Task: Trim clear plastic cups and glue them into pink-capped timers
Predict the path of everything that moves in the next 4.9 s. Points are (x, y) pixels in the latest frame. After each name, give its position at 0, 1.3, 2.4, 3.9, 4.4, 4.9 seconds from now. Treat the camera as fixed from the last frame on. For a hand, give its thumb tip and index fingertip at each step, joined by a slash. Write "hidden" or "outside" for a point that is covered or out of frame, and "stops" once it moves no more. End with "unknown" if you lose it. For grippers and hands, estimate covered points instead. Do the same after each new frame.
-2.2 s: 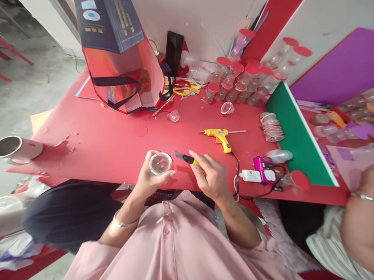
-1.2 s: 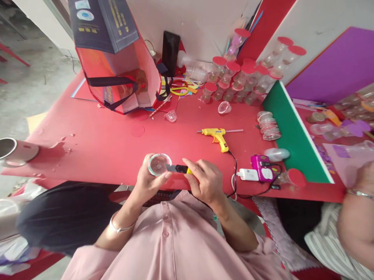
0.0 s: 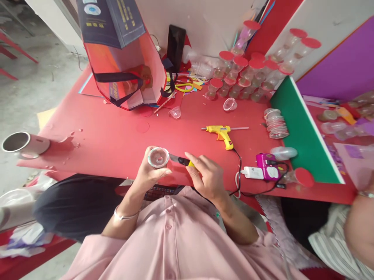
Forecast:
clear plastic cup: (158, 158) (152, 172) (164, 157) (169, 129) (174, 133) (172, 139)
yellow and black utility knife: (189, 163) (211, 150) (185, 168) (203, 147) (190, 147) (195, 149)
left hand: (174, 168)/(161, 154) (170, 171)/(160, 168) (172, 160)/(169, 158) (182, 135)/(173, 128) (180, 136)/(178, 133) (183, 143)/(177, 138)
right hand: (189, 166)/(186, 153) (206, 155)/(206, 145) (185, 171)/(183, 159) (201, 151)/(201, 138) (190, 148)/(189, 140) (193, 153)/(193, 141)

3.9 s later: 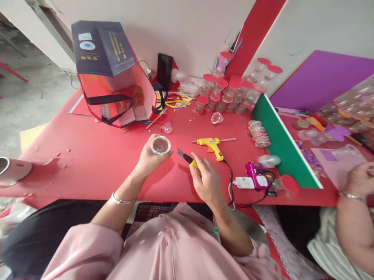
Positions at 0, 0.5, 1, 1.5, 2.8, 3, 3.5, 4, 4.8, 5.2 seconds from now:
clear plastic cup: (160, 145) (165, 148) (164, 155) (154, 162) (156, 165) (155, 167) (155, 171) (152, 173) (153, 174) (154, 176)
yellow and black utility knife: (193, 162) (182, 162) (186, 164) (187, 163) (180, 175) (178, 176) (179, 180) (185, 175) (179, 182) (194, 167)
left hand: (172, 151)/(164, 144) (171, 151)/(169, 148) (174, 158)/(168, 154) (164, 166)/(160, 160) (169, 173)/(162, 162) (168, 169)/(160, 165) (167, 173)/(159, 169) (166, 175)/(157, 173) (164, 180)/(157, 173) (168, 182)/(159, 176)
right hand: (191, 166)/(191, 153) (181, 164)/(180, 155) (184, 168)/(183, 156) (187, 165)/(186, 155) (180, 178)/(178, 169) (176, 180)/(176, 170) (178, 183)/(177, 170) (187, 176)/(187, 164) (178, 185)/(177, 172) (194, 169)/(193, 158)

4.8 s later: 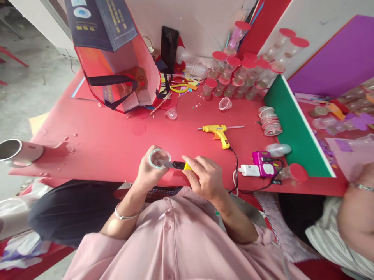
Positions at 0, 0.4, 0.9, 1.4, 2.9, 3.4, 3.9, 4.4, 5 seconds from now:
clear plastic cup: (160, 159) (160, 160) (166, 153) (164, 152) (163, 156) (163, 158) (159, 167) (161, 162) (164, 157)
yellow and black utility knife: (185, 166) (201, 153) (183, 164) (186, 164) (195, 160) (188, 166) (206, 151) (188, 166) (188, 167)
left hand: (170, 165)/(163, 158) (174, 166)/(165, 161) (174, 161)/(168, 151) (176, 159)/(168, 151) (174, 161)/(168, 155) (173, 163)/(168, 159) (172, 167)/(166, 166) unknown
right hand: (184, 170)/(183, 157) (201, 155)/(200, 143) (182, 168)/(182, 157) (185, 167)/(184, 156) (195, 162)/(193, 152) (187, 169)/(186, 157) (201, 156)/(201, 146) (187, 168)/(186, 157) (186, 170)/(186, 158)

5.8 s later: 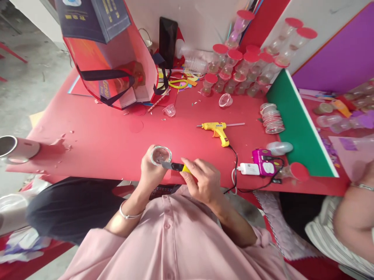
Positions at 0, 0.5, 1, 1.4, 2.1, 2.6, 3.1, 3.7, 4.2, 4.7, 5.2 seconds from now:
clear plastic cup: (161, 156) (158, 166) (166, 152) (167, 154) (164, 157) (152, 164) (159, 151) (161, 153) (152, 163) (161, 150) (160, 152)
yellow and black utility knife: (184, 168) (203, 149) (189, 165) (188, 166) (191, 165) (194, 152) (181, 159) (186, 158) (198, 143) (181, 158) (183, 159)
left hand: (170, 158)/(164, 156) (171, 164)/(165, 162) (176, 157)/(171, 149) (176, 153)/(170, 152) (174, 161)/(168, 158) (166, 164)/(158, 161) (171, 156)/(164, 149) (173, 155)/(165, 152) (167, 162)/(159, 159) (170, 154)/(165, 149) (170, 151)/(164, 150)
right hand: (183, 172)/(182, 159) (200, 157)/(200, 145) (188, 168)/(187, 157) (187, 170)/(186, 159) (189, 171)/(187, 157) (194, 160)/(194, 148) (183, 165)/(182, 154) (186, 164)/(185, 152) (195, 154)/(195, 143) (182, 164)/(181, 153) (182, 165)/(181, 154)

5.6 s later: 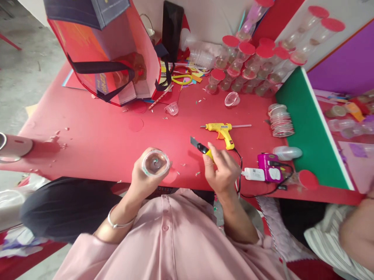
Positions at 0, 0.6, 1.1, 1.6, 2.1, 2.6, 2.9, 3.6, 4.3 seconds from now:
clear plastic cup: (155, 163) (148, 152) (214, 215) (167, 134) (148, 122) (121, 125) (109, 109) (163, 116) (169, 121)
yellow and black utility knife: (208, 152) (204, 154) (232, 144) (207, 135) (207, 105) stops
left hand: (171, 161)/(163, 161) (164, 155)/(157, 152) (213, 225)/(219, 206) (183, 143)/(176, 133) (154, 128)/(157, 126) (118, 129)/(134, 128) (119, 111)/(124, 110) (179, 127)/(173, 117) (181, 129)/(176, 118)
right hand: (203, 159)/(204, 145) (202, 160)/(205, 145) (230, 152)/(235, 134) (209, 141)/(210, 128) (182, 103)/(183, 86) (139, 134)/(150, 103) (170, 164)/(173, 146) (181, 157)/(192, 143) (169, 164)/(178, 174)

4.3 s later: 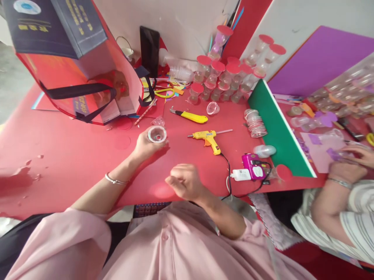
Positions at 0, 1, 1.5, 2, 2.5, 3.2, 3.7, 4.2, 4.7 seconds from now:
clear plastic cup: (157, 135) (157, 138) (159, 140) (189, 153) (172, 157) (176, 150) (140, 137) (145, 134) (173, 139)
left hand: (169, 142)/(163, 131) (162, 135)/(163, 140) (158, 132)/(163, 146) (168, 170)/(170, 143) (149, 139)/(147, 141) (182, 163)/(178, 140) (136, 134)/(143, 132) (148, 140)/(141, 122) (179, 145)/(173, 132)
right hand: (161, 180)/(171, 188) (174, 157)/(181, 136) (160, 147)/(155, 132) (186, 156)/(189, 141) (172, 160)/(169, 150) (184, 146)/(177, 142) (158, 167)/(172, 145) unknown

